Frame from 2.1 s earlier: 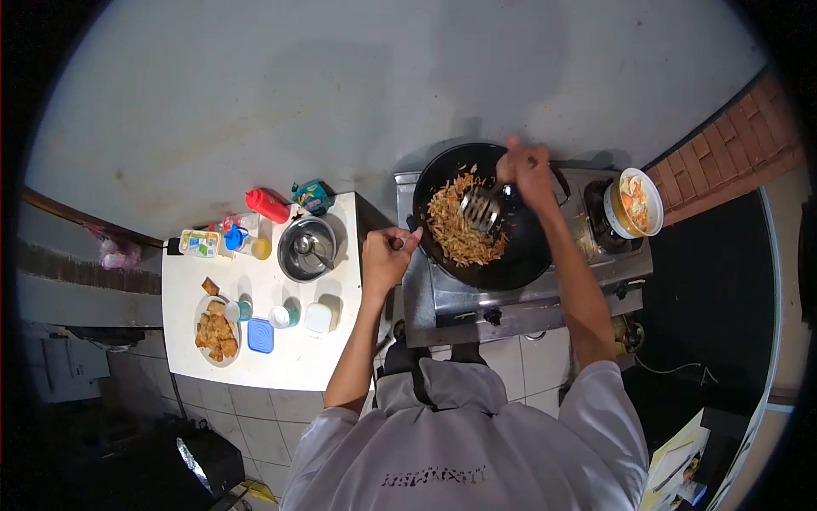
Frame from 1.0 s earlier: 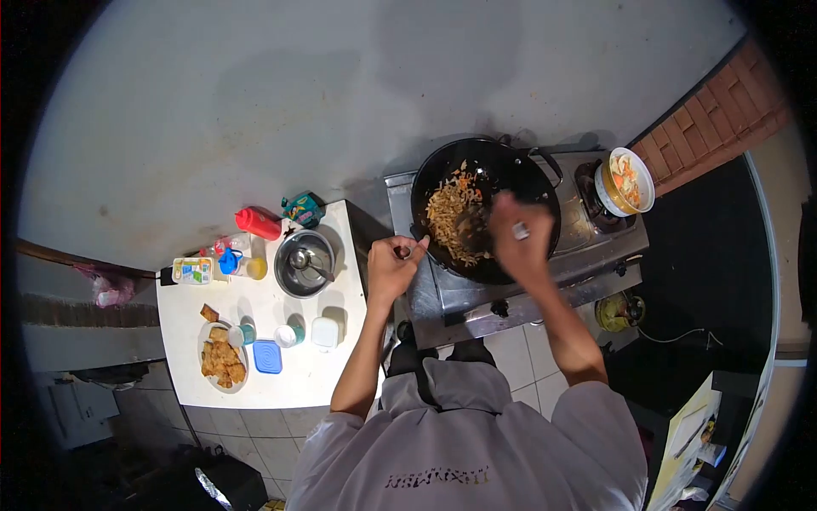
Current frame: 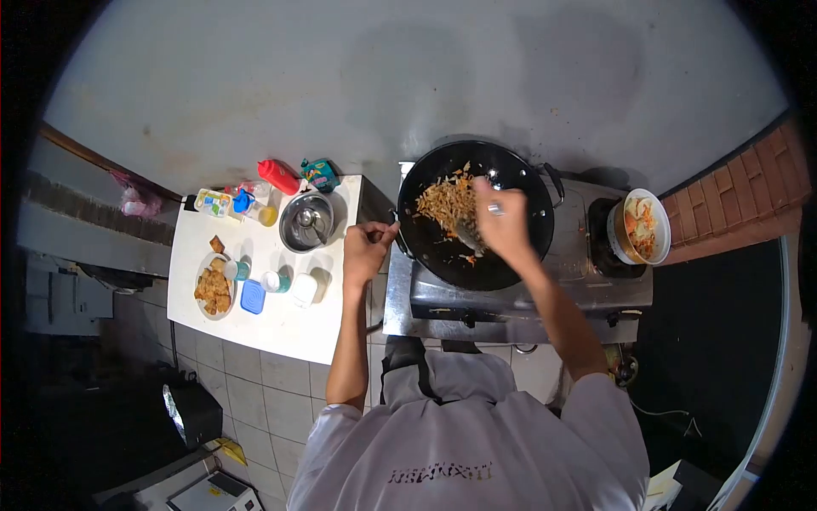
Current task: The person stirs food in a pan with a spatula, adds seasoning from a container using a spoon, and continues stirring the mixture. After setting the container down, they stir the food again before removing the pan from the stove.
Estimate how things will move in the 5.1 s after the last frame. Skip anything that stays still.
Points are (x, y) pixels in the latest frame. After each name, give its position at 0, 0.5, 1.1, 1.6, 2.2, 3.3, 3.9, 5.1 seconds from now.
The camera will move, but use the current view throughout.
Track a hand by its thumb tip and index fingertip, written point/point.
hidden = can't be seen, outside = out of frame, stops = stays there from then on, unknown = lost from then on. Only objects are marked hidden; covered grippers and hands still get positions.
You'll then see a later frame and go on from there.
slotted metal spatula: (475, 230) (525, 220) (478, 205) (494, 177) (502, 214) (491, 169) (453, 207) (428, 195)
right hand: (473, 184)/(481, 211) (544, 144)/(537, 174) (525, 144)/(510, 178) (532, 136)/(524, 170) (523, 181)/(531, 194) (507, 181)/(505, 165) (468, 220)/(462, 202) (440, 181)/(448, 184)

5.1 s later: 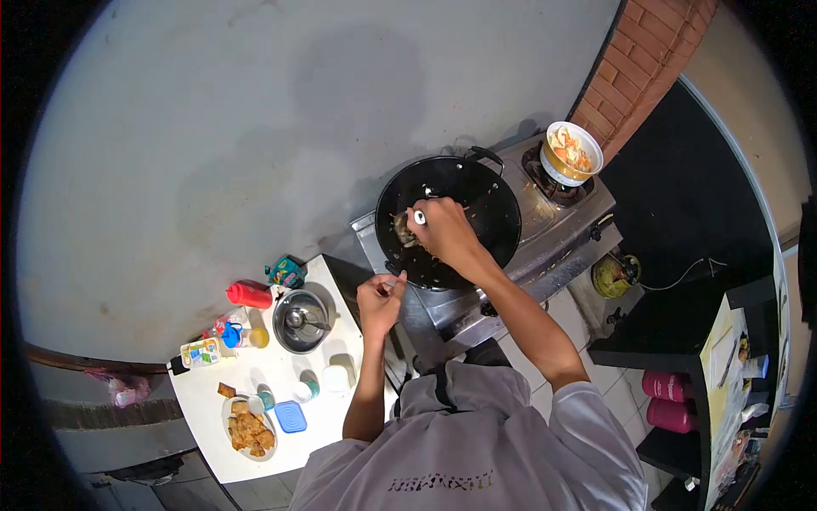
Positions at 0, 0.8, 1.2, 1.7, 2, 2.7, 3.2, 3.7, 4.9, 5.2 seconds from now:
slotted metal spatula: (408, 226) (463, 199) (463, 192) (436, 200) (444, 178) (450, 220) (464, 199) (458, 201) (476, 180) (434, 182)
right hand: (412, 209)/(418, 208) (467, 179)/(471, 184) (465, 176)/(467, 169) (445, 199)/(436, 191) (453, 176)/(446, 170) (450, 200)/(449, 197) (468, 174)/(469, 173) (459, 171)/(462, 183) (487, 174)/(479, 167) (452, 176)/(441, 172)

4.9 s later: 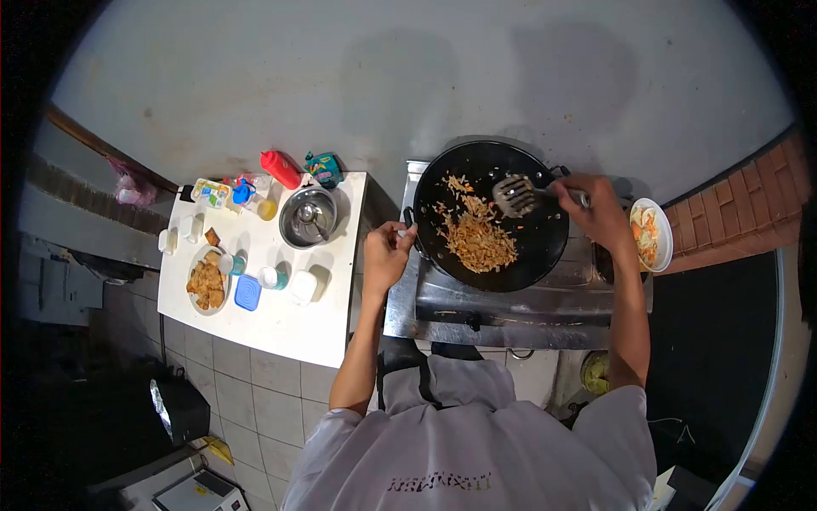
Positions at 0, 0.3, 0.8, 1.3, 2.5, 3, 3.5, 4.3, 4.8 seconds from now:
slotted metal spatula: (539, 193) (500, 169) (495, 204) (552, 206) (495, 226) (488, 231) (491, 260) (513, 183) (561, 199)
right hand: (553, 194)/(551, 183) (521, 175)/(513, 165) (512, 209)/(505, 201) (566, 197)/(568, 194) (520, 195)/(525, 209) (493, 243)/(490, 228) (503, 282)/(500, 267) (531, 189)/(519, 174) (569, 187)/(576, 180)

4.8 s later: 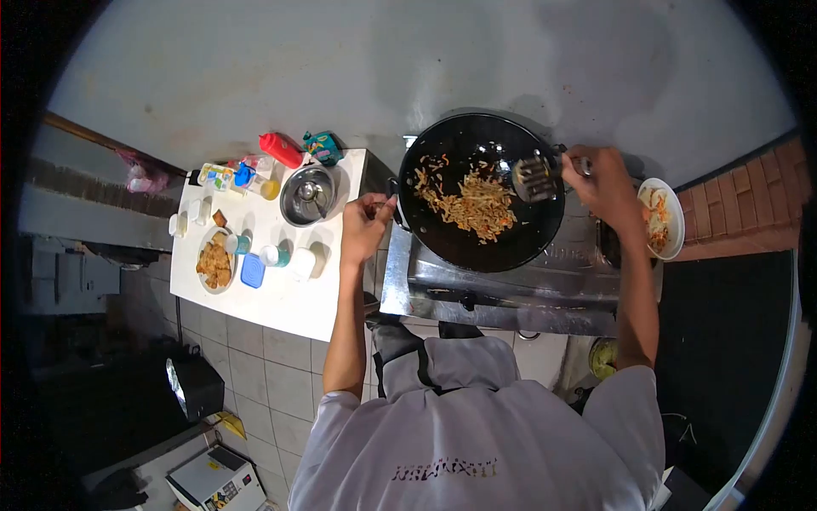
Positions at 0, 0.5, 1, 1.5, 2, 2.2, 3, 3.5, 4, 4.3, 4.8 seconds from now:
slotted metal spatula: (553, 174) (490, 183) (485, 184) (473, 202) (432, 175) (453, 163) (489, 159) (542, 187) (474, 185) (461, 195) (498, 190)
right hand: (561, 161)/(570, 154) (500, 161)/(508, 175) (502, 188)/(501, 174) (488, 204)/(491, 195) (438, 166)/(447, 169) (468, 143)/(476, 155) (506, 154)/(505, 150) (549, 178)/(557, 172) (480, 181)/(487, 180) (472, 189)/(477, 188) (529, 161)/(529, 175)

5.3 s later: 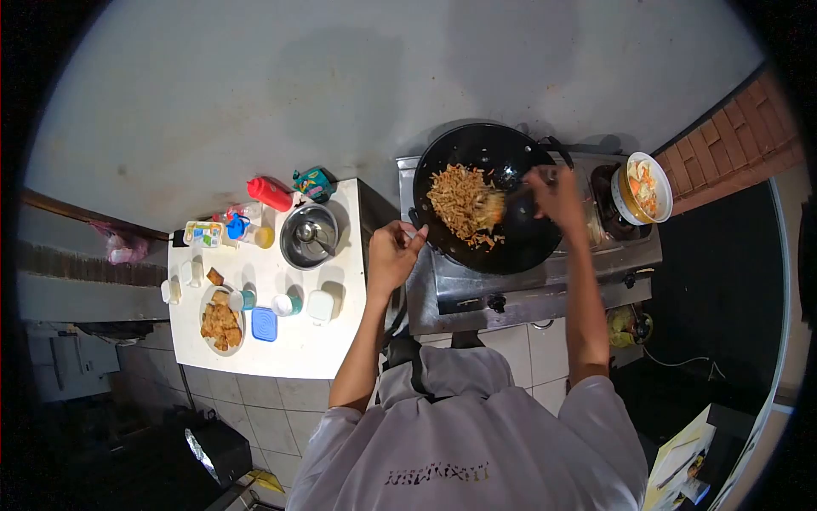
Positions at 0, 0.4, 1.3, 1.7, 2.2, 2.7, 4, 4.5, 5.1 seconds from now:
slotted metal spatula: (514, 195) (508, 190) (481, 241) (469, 217) (474, 193) (486, 151) (506, 174) (559, 243) (577, 327)
left hand: (424, 228)/(413, 235) (424, 227)/(413, 234) (426, 229)/(417, 235) (427, 229)/(416, 237) (427, 229)/(416, 237) (427, 230)/(416, 237) (417, 226)/(413, 229) (462, 255)/(451, 262) (548, 379)/(539, 379)
right hand: (531, 167)/(528, 173) (531, 169)/(528, 175) (503, 250)/(499, 244) (479, 221)/(482, 217) (480, 177)/(486, 174) (502, 148)/(497, 140) (521, 177)/(515, 162) (580, 281)/(575, 265) (594, 373)/(592, 352)

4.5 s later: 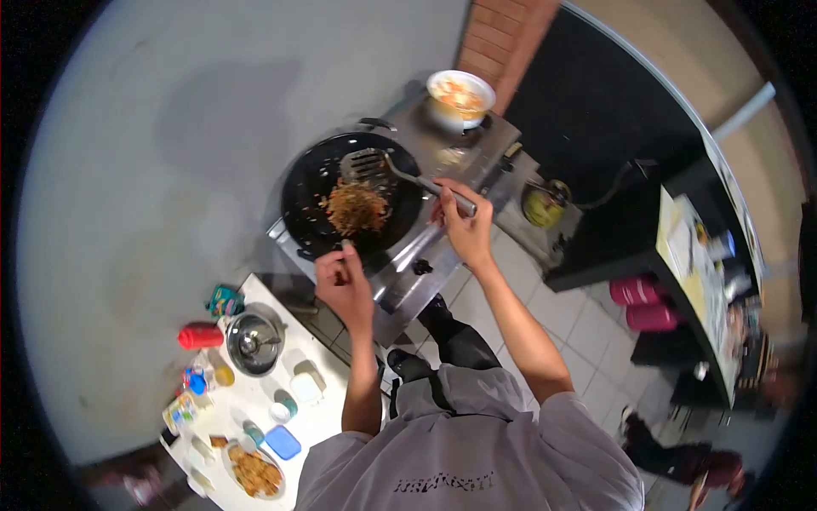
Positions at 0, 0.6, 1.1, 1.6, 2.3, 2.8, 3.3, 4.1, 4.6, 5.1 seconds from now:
slotted metal spatula: (406, 176) (474, 216) (416, 176) (382, 133) (387, 188) (352, 185) (367, 144) (365, 154) (357, 169) (362, 164)
left hand: (350, 244)/(348, 256) (490, 267)/(487, 276) (360, 260)/(363, 271) (317, 265)/(314, 272) (310, 259)/(316, 269) (310, 260)/(317, 270) (312, 259)/(316, 269) stops
right hand: (443, 185)/(432, 180) (521, 234)/(505, 222) (465, 159)/(448, 165) (379, 116)/(381, 120) (396, 183)/(395, 183) (344, 175)/(346, 174) (361, 127)/(360, 127) (339, 139)/(350, 142) (333, 151)/(350, 156) (351, 137)/(364, 151)

